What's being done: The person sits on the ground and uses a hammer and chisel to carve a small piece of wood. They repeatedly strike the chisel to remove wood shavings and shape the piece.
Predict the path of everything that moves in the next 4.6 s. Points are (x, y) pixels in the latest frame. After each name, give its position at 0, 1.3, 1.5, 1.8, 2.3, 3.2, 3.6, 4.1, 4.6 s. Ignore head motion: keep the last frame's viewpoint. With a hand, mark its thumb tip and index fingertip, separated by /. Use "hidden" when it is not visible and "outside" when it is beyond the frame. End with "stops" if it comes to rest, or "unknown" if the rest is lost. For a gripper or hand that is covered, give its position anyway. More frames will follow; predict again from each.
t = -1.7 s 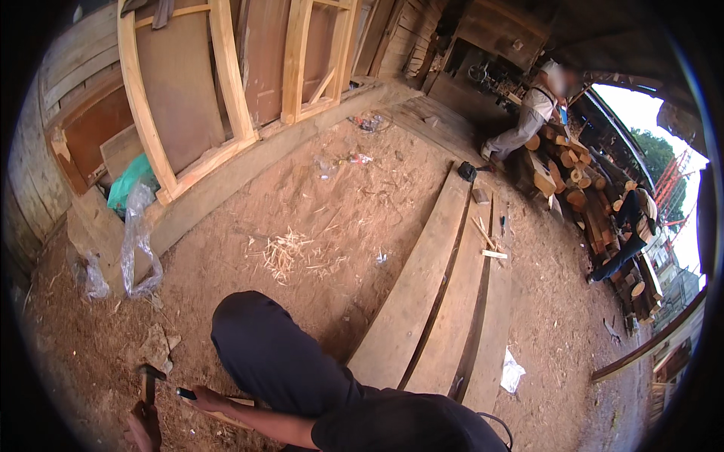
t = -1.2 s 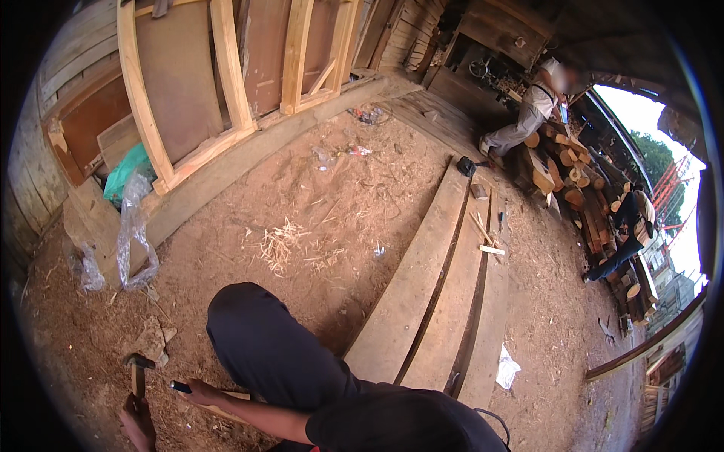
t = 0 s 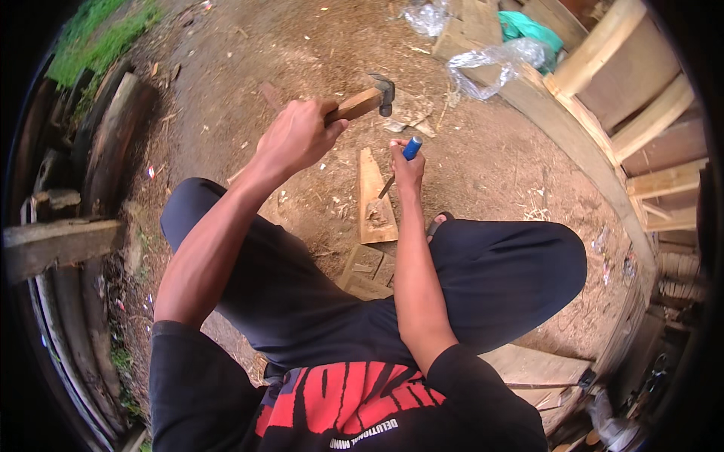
claw hammer with wooden handle: (358, 105) (373, 124) (378, 120) (380, 121) (373, 125) (372, 113) (372, 113) (367, 90) (369, 96)
blue-handled chisel: (406, 158) (387, 158) (389, 156) (389, 157) (390, 156) (392, 150) (386, 146) (385, 142) (383, 140)
left hand: (346, 123)/(334, 118) (359, 137)/(351, 136) (361, 136)/(355, 136) (362, 134)/(356, 134) (359, 135)/(349, 141) (357, 128)/(351, 129) (359, 120)/(353, 122) (354, 107)/(349, 110) (349, 105)/(346, 111)
right hand: (391, 145)/(391, 146) (373, 147)/(368, 151) (374, 147)/(369, 150) (374, 147)/(371, 150) (375, 150)/(373, 153) (374, 143)/(373, 144) (369, 141)/(369, 142) stops

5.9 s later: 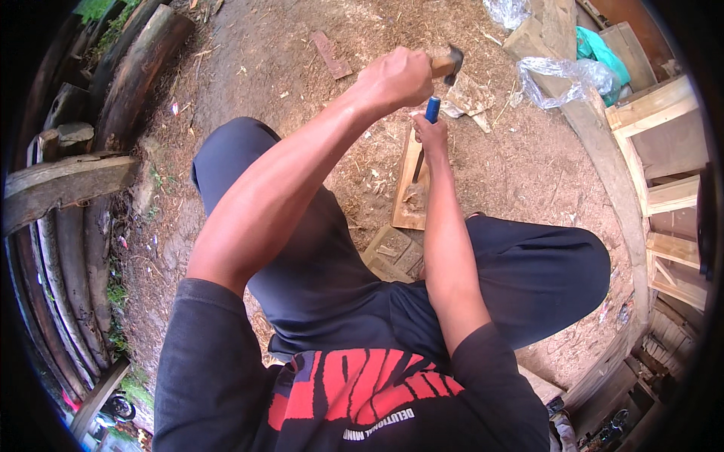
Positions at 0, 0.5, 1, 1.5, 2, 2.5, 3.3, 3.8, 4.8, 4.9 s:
claw hammer with wooden handle: (441, 66) (436, 80) (441, 78) (443, 76) (446, 78) (445, 76) (444, 67) (439, 72) (437, 62) (437, 66)
blue-handled chisel: (430, 121) (430, 122) (429, 138) (442, 128) (439, 125) (440, 124) (434, 124) stops
right hand: (412, 115)/(413, 116) (413, 115)/(414, 116) (411, 130)/(412, 132) (424, 119)/(424, 120) (421, 117)/(420, 118) stops

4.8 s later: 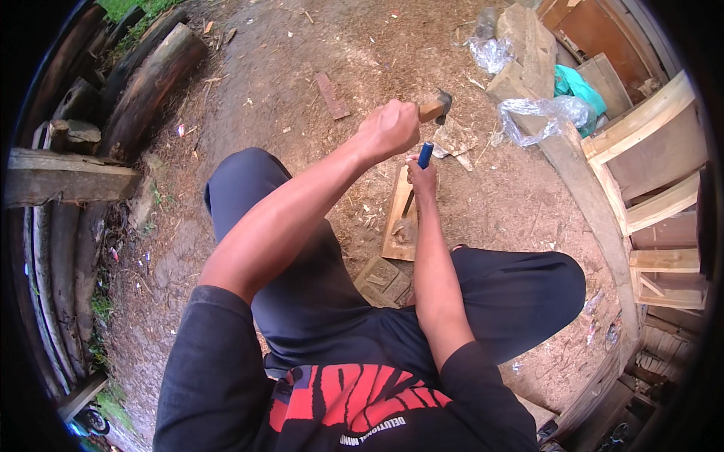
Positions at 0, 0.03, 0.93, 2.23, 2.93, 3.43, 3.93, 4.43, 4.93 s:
claw hammer with wooden handle: (429, 111) (429, 115) (430, 111) (430, 124) (430, 120) (429, 124) (430, 122) (431, 135) (431, 110)
left hand: (411, 123)/(407, 124) (411, 125)/(407, 127) (412, 124)/(409, 127) (414, 129)/(407, 133) (411, 128)/(408, 129) (409, 130)/(405, 131) (412, 123)/(407, 128) (412, 139)/(407, 142) (410, 125)/(405, 132)

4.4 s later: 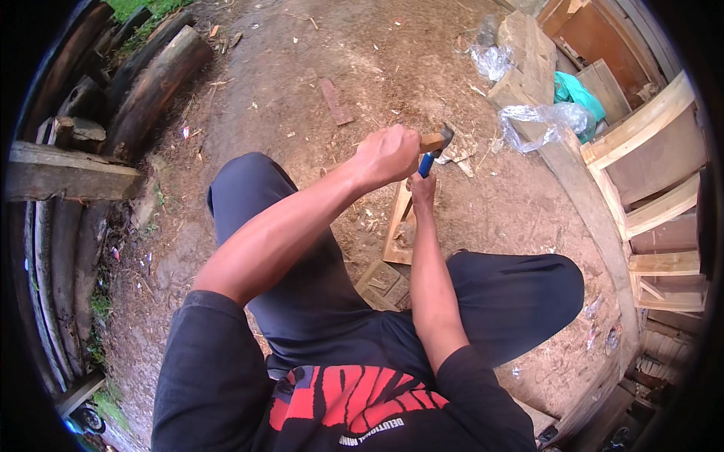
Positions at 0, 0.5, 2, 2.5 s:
claw hammer with wooden handle: (430, 142) (430, 118) (424, 131) (420, 134)
left hand: (412, 146)/(406, 149) (409, 133)/(404, 139) stops

